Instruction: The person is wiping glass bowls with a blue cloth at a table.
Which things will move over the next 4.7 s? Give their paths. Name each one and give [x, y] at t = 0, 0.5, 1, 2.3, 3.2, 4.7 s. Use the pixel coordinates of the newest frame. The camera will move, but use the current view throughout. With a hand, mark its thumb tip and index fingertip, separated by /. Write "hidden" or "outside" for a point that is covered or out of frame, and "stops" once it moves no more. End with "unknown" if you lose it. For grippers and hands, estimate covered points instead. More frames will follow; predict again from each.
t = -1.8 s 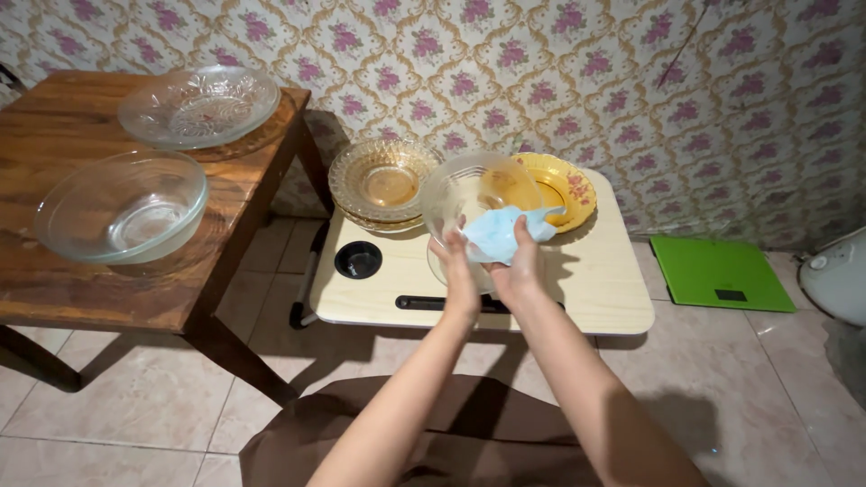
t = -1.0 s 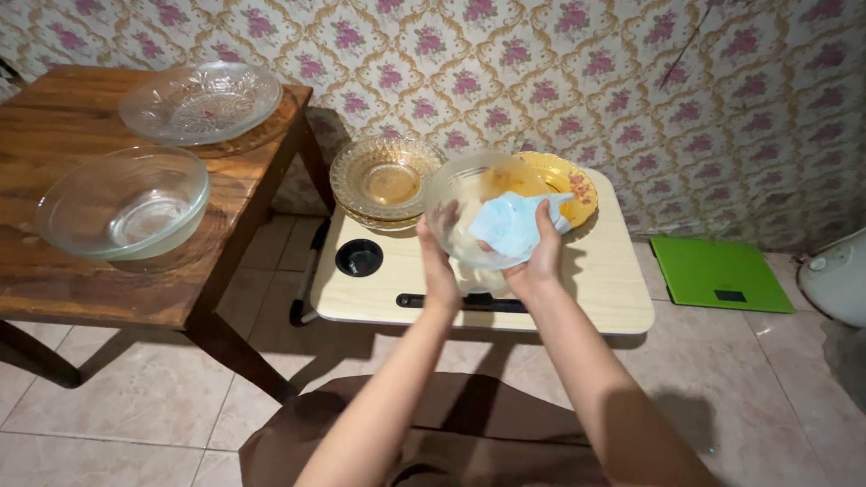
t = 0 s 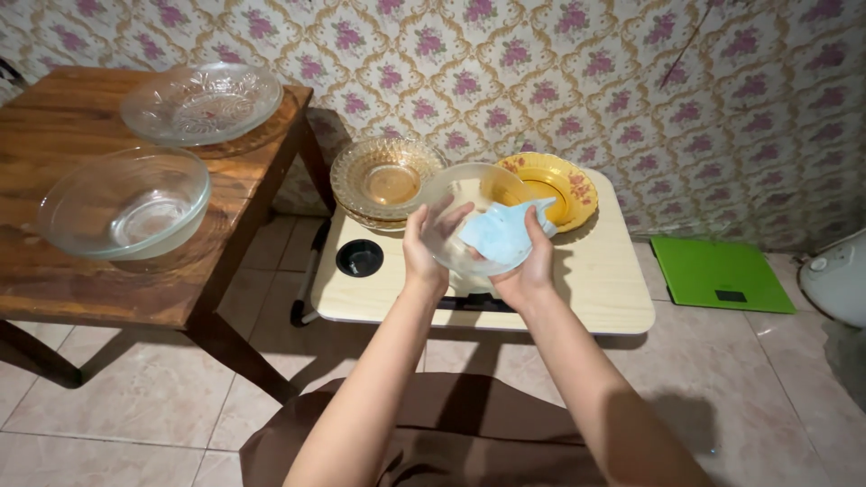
clear ribbed glass bowl: [476, 219] [467, 199] [345, 193] [115, 203] [99, 197] [99, 197]
clear ribbed glass bowl: [474, 260] [474, 260] [474, 260] [474, 260] [474, 260] [460, 249]
light blue cloth: [501, 231] [502, 224] [422, 185] [191, 163] [491, 204] [479, 259]
left hand: [423, 206]/[454, 196] [417, 203]/[422, 194] [287, 187]/[272, 211] [17, 222]/[14, 230] [436, 250]/[416, 279] [406, 251]/[439, 249]
right hand: [537, 208]/[496, 205] [508, 215]/[494, 213] [401, 193]/[423, 208] [183, 183]/[207, 171] [500, 180]/[490, 204] [415, 302]/[466, 274]

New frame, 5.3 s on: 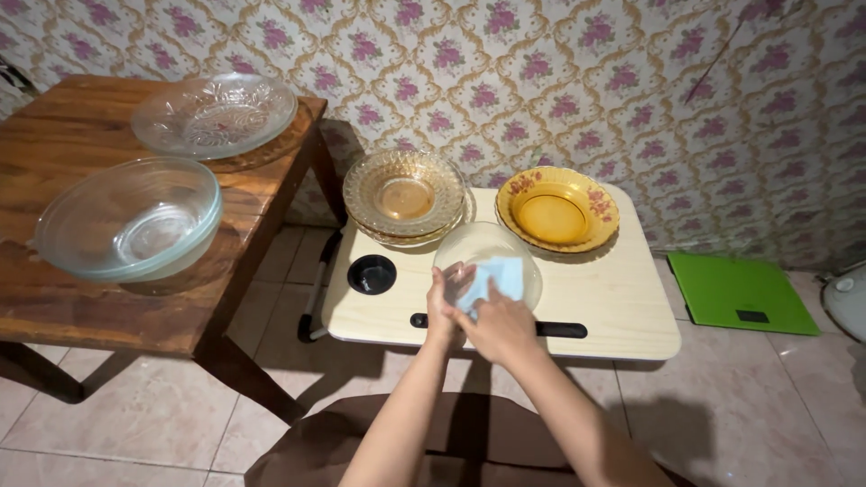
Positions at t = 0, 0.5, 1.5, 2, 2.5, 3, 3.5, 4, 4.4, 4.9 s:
clear ribbed glass bowl: [487, 269] [487, 276] [493, 281] [495, 280] [493, 278] [485, 276] [489, 276] [487, 265] [500, 250] [509, 242]
light blue cloth: [494, 281] [468, 274] [497, 293] [473, 278] [501, 271] [476, 298] [468, 257] [495, 263] [474, 250] [498, 221]
left hand: [429, 270]/[459, 266] [435, 274]/[459, 270] [441, 272]/[465, 267] [442, 274]/[464, 266] [436, 275]/[464, 270] [428, 274]/[460, 266] [436, 274]/[464, 263] [430, 266]/[457, 260] [443, 242]/[470, 234] [448, 232]/[473, 223]
right hand: [444, 314]/[471, 310] [432, 316]/[448, 270] [442, 332]/[480, 303] [434, 318]/[456, 266] [451, 317]/[494, 277] [441, 351]/[458, 298] [435, 301]/[454, 247] [449, 310]/[479, 272] [449, 292]/[458, 244] [454, 270]/[482, 215]

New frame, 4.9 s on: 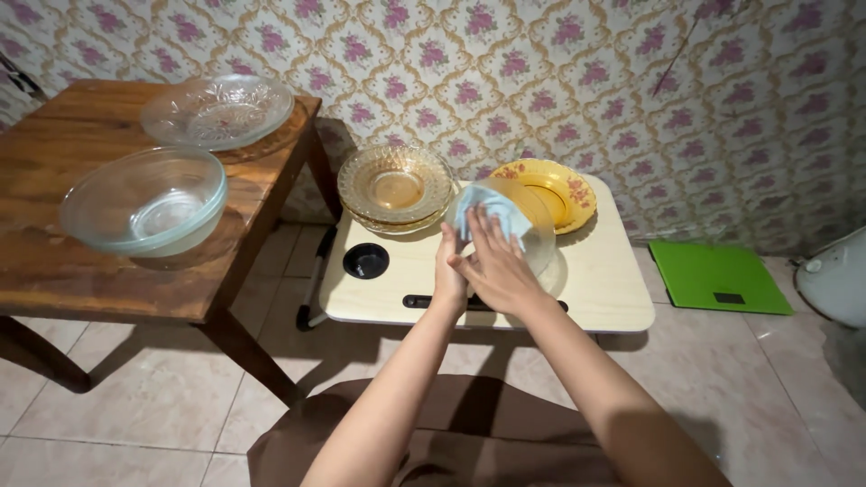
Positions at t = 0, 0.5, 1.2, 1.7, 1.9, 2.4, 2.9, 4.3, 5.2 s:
clear ribbed glass bowl: [501, 233] [470, 222] [495, 240] [484, 216] [489, 228] [494, 215] [483, 219] [489, 228] [496, 227]
light blue cloth: [490, 214] [513, 222] [514, 225] [493, 232] [496, 237] [498, 232] [485, 240] [496, 240] [496, 245]
left hand: [442, 226]/[467, 218] [416, 220]/[440, 218] [435, 221]/[469, 230] [435, 230]/[461, 223] [429, 210]/[434, 209] [445, 226]/[457, 216] [429, 221]/[444, 210] [437, 207]/[432, 199] [439, 244]/[450, 228]
right hand: [448, 261]/[475, 208] [472, 268]/[489, 238] [525, 205]/[504, 210] [533, 220]/[498, 205] [540, 217]/[508, 208] [547, 226]/[513, 204] [530, 225]/[497, 213] [552, 219]/[506, 206] [561, 244]/[515, 216]

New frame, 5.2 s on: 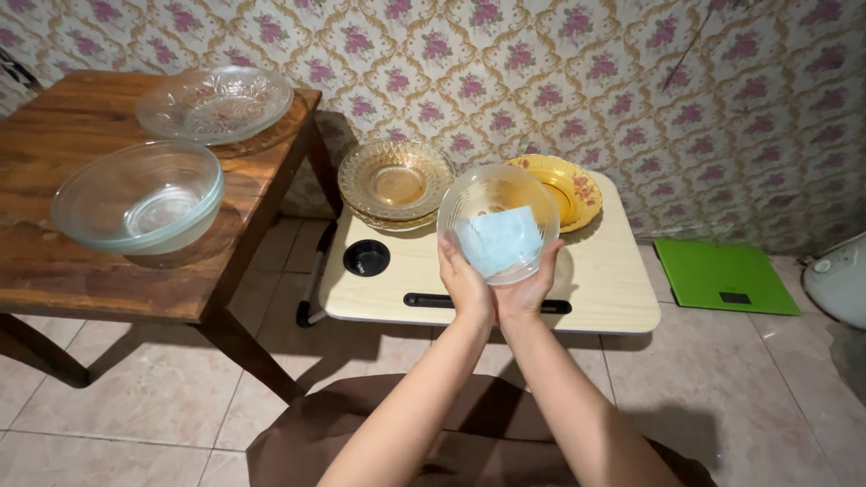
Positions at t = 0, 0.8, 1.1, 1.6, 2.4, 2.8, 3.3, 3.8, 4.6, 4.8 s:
clear ribbed glass bowl: [498, 223] [494, 221] [488, 222] [490, 238] [482, 234] [490, 226] [489, 235] [489, 247] [495, 231] [498, 234]
light blue cloth: [498, 241] [494, 239] [489, 246] [498, 253] [489, 248] [491, 246] [491, 254] [492, 261] [493, 241] [492, 238]
left hand: [440, 240]/[452, 223] [437, 219]/[454, 210] [432, 231]/[445, 217] [447, 216]/[451, 213] [428, 218]/[448, 217] [440, 229]/[441, 221] [434, 243]/[445, 230] [434, 228]/[460, 225] [435, 214]/[449, 205] [435, 221]/[455, 210]
right hand: [564, 241]/[517, 212] [576, 236]/[512, 204] [571, 237]/[514, 208] [529, 228]/[494, 223] [521, 231]/[490, 221] [534, 230]/[499, 215] [530, 234]/[494, 225] [546, 228]/[489, 231] [579, 227]/[506, 212] [571, 226]/[509, 203]

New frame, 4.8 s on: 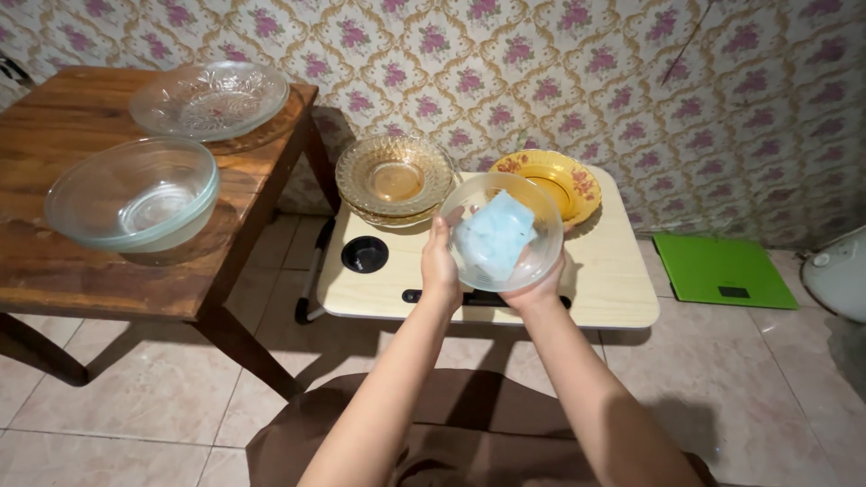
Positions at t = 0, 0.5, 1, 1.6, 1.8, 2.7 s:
clear ribbed glass bowl: [501, 231] [504, 225] [471, 208] [272, 141] [179, 132] [135, 186]
light blue cloth: [494, 235] [486, 249] [495, 243] [355, 179] [286, 179] [238, 189]
left hand: [437, 217]/[457, 206] [442, 211]/[432, 197] [405, 198]/[422, 189] [181, 133]/[173, 122] [57, 130]/[85, 139] [42, 215]/[25, 215]
right hand: [574, 223]/[512, 200] [558, 225]/[495, 221] [505, 220]/[488, 218] [332, 158]/[340, 172] [272, 140]/[273, 167] [209, 178]/[246, 165]

